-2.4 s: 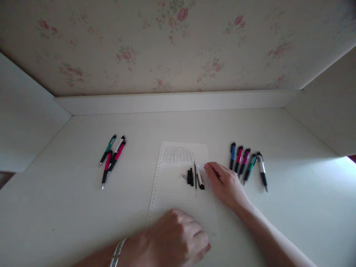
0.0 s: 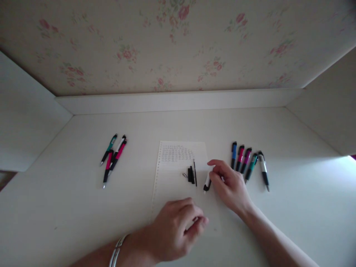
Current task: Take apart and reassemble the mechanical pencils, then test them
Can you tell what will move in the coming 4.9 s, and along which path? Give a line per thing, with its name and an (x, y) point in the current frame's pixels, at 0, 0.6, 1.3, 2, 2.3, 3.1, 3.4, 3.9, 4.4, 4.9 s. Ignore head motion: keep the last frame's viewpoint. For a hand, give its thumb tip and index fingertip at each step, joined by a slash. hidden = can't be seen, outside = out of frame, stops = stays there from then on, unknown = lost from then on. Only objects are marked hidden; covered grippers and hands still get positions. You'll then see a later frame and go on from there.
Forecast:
white pen barrel with black clip: (207, 182) (194, 201) (195, 200) (191, 191) stops
thin ink refill: (195, 173) (195, 173) (195, 173) (195, 173) (195, 173) (205, 169) (207, 167) (207, 166) (216, 168) (213, 173)
left hand: (204, 220)/(202, 224) (190, 209)/(193, 197) (190, 210)/(195, 198) (192, 195)/(196, 189) (193, 195)/(196, 189) (189, 196)/(193, 192) (190, 197)/(194, 192) (191, 196)/(196, 192) stops
right hand: (211, 172)/(207, 168) (194, 174)/(188, 172) (185, 172)/(179, 172) (206, 182)/(204, 181) (203, 187)/(200, 183) (206, 178)/(203, 177) (207, 173)/(208, 176) (211, 168)/(207, 162) (218, 171)/(212, 162) (208, 177)/(205, 179)

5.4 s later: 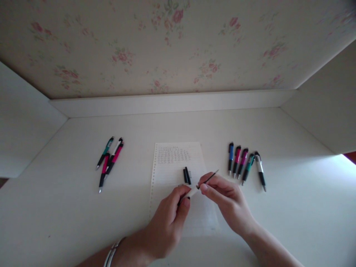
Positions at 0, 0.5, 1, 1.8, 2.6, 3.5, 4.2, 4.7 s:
white pen barrel with black clip: (189, 194) (191, 196) (190, 196) (190, 197) (192, 197) (192, 198) (191, 202) (185, 208)
thin ink refill: (207, 179) (206, 181) (206, 183) (206, 183) (207, 184) (207, 183) (205, 184) (195, 195)
small metal spring: (191, 174) (191, 174) (191, 174) (215, 174) (216, 175) (216, 175) (210, 175) (200, 188)
left hand: (189, 198)/(194, 193) (190, 199)/(196, 195) (188, 199)/(193, 196) (187, 200)/(192, 201) (190, 200)/(194, 201) (190, 199)/(194, 202) (193, 204)/(195, 206) (195, 206)/(198, 205)
right hand: (201, 185)/(200, 190) (199, 186)/(198, 192) (199, 178)/(191, 169) (212, 166)/(211, 164) (222, 168)/(220, 165) (220, 173)/(220, 165) (208, 181)/(209, 169) (197, 193)/(200, 182)

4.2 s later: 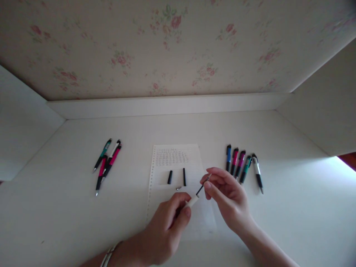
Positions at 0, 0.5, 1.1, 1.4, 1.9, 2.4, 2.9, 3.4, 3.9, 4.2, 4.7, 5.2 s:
white pen barrel with black clip: (189, 205) (183, 211) (183, 206) hidden hidden hidden hidden hidden (180, 208) (180, 210) hidden hidden
thin ink refill: (202, 186) (192, 197) (191, 197) (192, 197) (190, 197) (193, 195) (193, 196) hidden hidden hidden hidden hidden
slim black pen tube: (184, 177) (184, 177) (184, 176) (191, 176) (203, 177) (207, 177) (204, 182) (192, 196) (192, 197) (192, 198) stops
small metal spring: (207, 178) (198, 191) (195, 191) (195, 191) (193, 193) (196, 191) hidden hidden hidden hidden hidden hidden
left hand: (191, 206)/(193, 209) (193, 209)/(196, 208) (186, 205)/(187, 219) (187, 204)/(188, 219) (188, 203)/(188, 217) (190, 203)/(187, 218) (191, 204)/(188, 219) (192, 206)/(194, 210) (191, 207)/(194, 205) (193, 209)/(196, 208) (190, 205)/(195, 213) (188, 203)/(194, 216)
right hand: (205, 183)/(207, 172) (195, 196)/(198, 185) (189, 186)/(183, 181) (199, 181)/(194, 173) (205, 176)/(200, 168) (213, 175)/(212, 167) (209, 181)/(208, 172) (195, 195)/(191, 187) (194, 196)/(192, 195) (192, 200)/(191, 197) (193, 201)/(190, 185) (192, 204)/(191, 181)

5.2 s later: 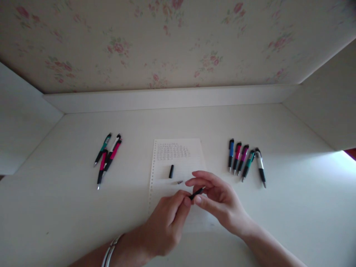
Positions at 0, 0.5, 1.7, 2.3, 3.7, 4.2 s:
white pen barrel with black clip: hidden hidden hidden (181, 205) (193, 221) (194, 220)
slim black pen tube: (196, 194) (196, 195) (196, 195) (193, 197) (200, 198) (202, 198)
left hand: (190, 197)/(195, 210) (191, 200)/(196, 208) (192, 201)/(192, 213) (195, 204)/(193, 206) outside/(196, 238) outside/(203, 232)
right hand: (195, 198)/(193, 175) (195, 198)/(194, 175) (194, 199)/(195, 175) (194, 203)/(195, 174) (199, 194)/(200, 176) (189, 170)/(186, 168)

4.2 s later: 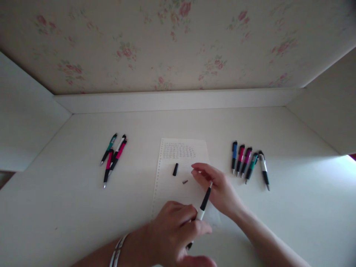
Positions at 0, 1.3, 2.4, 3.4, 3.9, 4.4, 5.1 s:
white pen barrel with black clip: (199, 220) (194, 217) (193, 211) (192, 206) (187, 198) (188, 194) (186, 194)
slim black pen tube: (206, 198) (198, 190) (196, 191) hidden hidden hidden hidden
black rubber grip sleeve: (175, 169) (204, 166) (201, 174) (198, 181) (200, 180) stops
silver cone pen tip: (185, 182) (185, 182) (185, 182) (199, 174) (205, 171) stops
left hand: outside/(208, 231) (198, 220)/(203, 216) (197, 215)/(202, 212) (197, 212)/(201, 196) (190, 199)/(196, 184) (191, 195)/(196, 184) (191, 193)/(196, 184)
right hand: (193, 171)/(190, 168) (206, 163)/(205, 159) (201, 173)/(199, 162) (188, 182)/(183, 182) (203, 165)/(202, 164) (208, 168)/(207, 166) (207, 171)/(205, 164)

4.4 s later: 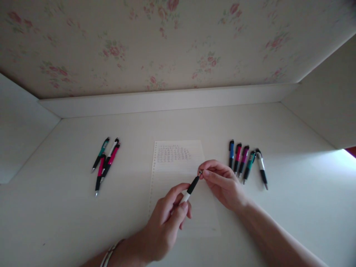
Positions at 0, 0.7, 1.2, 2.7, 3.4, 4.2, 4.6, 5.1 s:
white pen barrel with black clip: (184, 200) (182, 200) (182, 199) (185, 199) (186, 199) (200, 201) (195, 196) (195, 200)
black rubber grip sleeve: (193, 185) (193, 185) (193, 185) (196, 188) (195, 186) (204, 177) (195, 172) (190, 175)
silver cone pen tip: (200, 174) (201, 174) (200, 175) (204, 180) (205, 172) (206, 165) (195, 160) (189, 163)
left hand: (187, 202)/(192, 188) (187, 199)/(192, 188) (187, 199)/(192, 187) (192, 201)/(195, 201) (192, 198)/(194, 214) (215, 243)/(213, 216) (217, 249)/(210, 215) (218, 259)/(211, 214)
right hand: (204, 172)/(203, 170) (202, 175)/(201, 167) (205, 175)/(198, 162) (202, 183)/(201, 180) (201, 178)/(193, 180) (207, 163)/(197, 161) (199, 175)/(195, 160) (186, 182)/(181, 177)

